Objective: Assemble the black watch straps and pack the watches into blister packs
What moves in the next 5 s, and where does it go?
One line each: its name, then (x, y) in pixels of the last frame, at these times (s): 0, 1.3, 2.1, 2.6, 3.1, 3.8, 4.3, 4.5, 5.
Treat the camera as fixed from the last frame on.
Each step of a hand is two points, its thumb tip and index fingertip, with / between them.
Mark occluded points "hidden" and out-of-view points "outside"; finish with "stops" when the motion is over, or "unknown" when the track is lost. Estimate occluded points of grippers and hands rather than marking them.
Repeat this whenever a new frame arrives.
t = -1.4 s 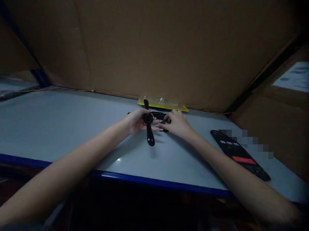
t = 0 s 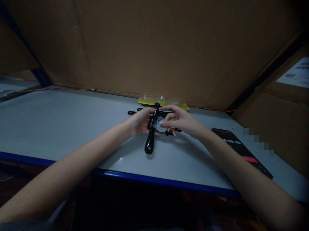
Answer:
black two-handled spokeshave body: (153, 126) (151, 122) (153, 125) (157, 132) (153, 126) (153, 126) (155, 129) stops
silver metal blade: (160, 124) (154, 120) (155, 123) hidden hidden hidden hidden hidden hidden
small black cap plate: (169, 133) (169, 133) (173, 118) (157, 128) (153, 123) (153, 124) (156, 127) (157, 128) (158, 129)
small silver thumbscrew: hidden hidden hidden hidden hidden (183, 127) (167, 122) (162, 122) (159, 125)
left hand: (158, 111)/(162, 117) (156, 118)/(157, 114) (155, 114)/(159, 117) (164, 123)/(168, 128) (157, 120)/(158, 118) (155, 125)/(158, 120) (158, 130)/(164, 123) (158, 131)/(164, 124) (158, 132)/(165, 124)
right hand: (161, 124)/(159, 110) (166, 116)/(169, 114) (170, 117)/(169, 116) (157, 133)/(160, 119) (180, 125)/(183, 123) (182, 130)/(185, 130) (167, 120)/(169, 119) (163, 123)/(163, 119) (162, 125)/(156, 123)

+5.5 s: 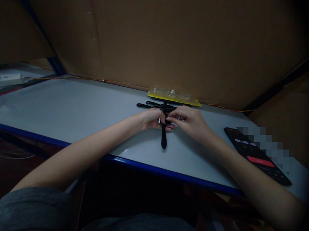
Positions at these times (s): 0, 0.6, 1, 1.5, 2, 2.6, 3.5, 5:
right hand: (169, 119)/(168, 120) (169, 118)/(168, 121) (169, 119)/(169, 121) (167, 118)/(165, 118) (167, 118)/(174, 124) (174, 116)/(172, 121) (176, 119)/(170, 119) (169, 122)/(171, 121)

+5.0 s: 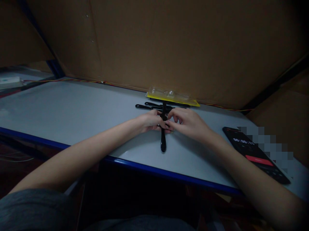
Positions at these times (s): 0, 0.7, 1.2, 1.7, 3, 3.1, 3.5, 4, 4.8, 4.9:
black two-handled spokeshave body: (163, 124) (163, 116) (159, 118) (158, 114) (163, 107) (164, 108) (166, 96) (146, 102) (147, 109) (147, 109)
small silver thumbscrew: (166, 119) (167, 112) (163, 116) hidden hidden hidden hidden hidden hidden hidden
clear plastic blister shell: (170, 93) (170, 93) (171, 93) (175, 78) (166, 112) (167, 114) (167, 96) (148, 105) (150, 111) (150, 111)
left hand: (169, 129)/(172, 119) (168, 119)/(172, 111) (163, 112)/(168, 112) (160, 105)/(165, 110) (168, 113)/(173, 104) (166, 109)/(171, 94) (160, 87)/(161, 94) (152, 97)/(152, 96) (152, 105)/(152, 104) (152, 106)/(152, 104)
right hand: (168, 122)/(170, 122) (176, 107)/(178, 115) (173, 97)/(175, 91) (181, 87)/(182, 75) (171, 111)/(161, 107) (168, 114)/(160, 106) (167, 102)/(161, 95) (177, 99)/(174, 100) (176, 97)/(175, 96) (177, 96)/(175, 97)

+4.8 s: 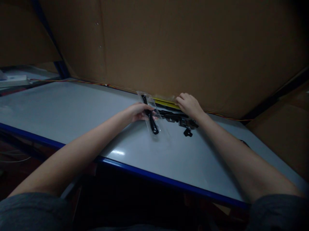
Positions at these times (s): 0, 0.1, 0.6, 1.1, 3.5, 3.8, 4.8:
black two-handled spokeshave body: (149, 113) (149, 113) (149, 113) (152, 113) (141, 102) (155, 106) (141, 80)
clear plastic blister shell: (152, 116) (151, 115) (152, 116) (153, 116) (141, 100) (154, 104) (143, 80)
yellow backing card: (170, 103) (171, 101) (170, 99) (173, 107) (209, 129) (172, 121) (161, 107)
left hand: (154, 110)/(154, 109) (154, 110)/(154, 108) (154, 110)/(155, 108) (152, 98)/(158, 105) (141, 96)/(141, 95) (159, 104)/(158, 101) (157, 98)/(157, 97)
right hand: (178, 103)/(176, 102) (178, 102)/(177, 103) (176, 99)/(177, 101) (170, 102)/(172, 104) (206, 124)/(200, 121) (173, 121)/(174, 114) (174, 121)/(168, 116)

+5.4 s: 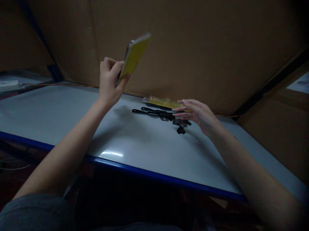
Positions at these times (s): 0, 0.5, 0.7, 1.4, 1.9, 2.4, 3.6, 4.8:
black two-handled spokeshave body: (123, 67) (108, 101) (110, 103) stops
clear plastic blister shell: (123, 67) (106, 102) stops
yellow backing card: (129, 65) (106, 105) stops
black two-handled spokeshave body: (154, 114) (154, 114) (154, 114) (154, 118) (157, 114) (160, 125) (158, 121) (157, 121)
silver metal blade: (177, 121) (177, 121) (177, 121) (177, 121) (177, 121) (177, 121) (170, 114) (161, 119)
left hand: (131, 76)/(129, 69) (121, 103)/(122, 98) (124, 104)/(122, 98) (144, 121)/(142, 121) (151, 118)/(158, 112) (168, 123)/(171, 124) (159, 109)/(164, 116) (162, 118)/(164, 117)
right hand: (182, 103)/(179, 103) (182, 110)/(182, 111) (183, 116)/(182, 116) (170, 119)/(170, 115) (169, 112)/(171, 103) (176, 103)/(174, 99) (174, 109)/(176, 115) (168, 112)/(168, 109)

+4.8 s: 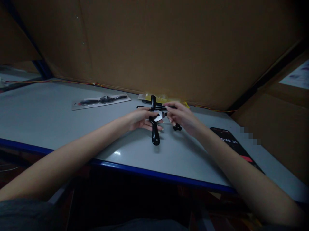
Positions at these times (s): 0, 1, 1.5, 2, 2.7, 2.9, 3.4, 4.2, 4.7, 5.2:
black two-handled spokeshave body: (154, 119) (153, 120) (154, 123) (154, 122) (157, 125) (155, 123) (154, 122) (156, 124) stops
small black cap plate: (177, 127) (174, 118) (166, 120) (164, 121) (158, 122) (155, 122) (154, 121) (157, 123) stops
small silver thumbscrew: hidden hidden hidden hidden hidden (181, 123) (180, 121) (161, 120) (160, 121) (158, 120)
left hand: (159, 115)/(161, 114) (156, 113)/(159, 117) (163, 119)/(163, 120) (161, 116)/(163, 120) (163, 119)/(165, 122) (161, 120)/(161, 120) (157, 118)/(159, 120) (160, 127)/(161, 121) (161, 128)/(162, 123) (163, 128)/(163, 122)
right hand: (166, 109)/(166, 106) (169, 115)/(173, 116) (165, 120)/(165, 115) (162, 119)/(161, 107) (160, 117)/(160, 113) (176, 112)/(178, 112) (180, 122)/(180, 121) (162, 122)/(158, 121) (160, 121)/(154, 122) (157, 119)/(161, 122)

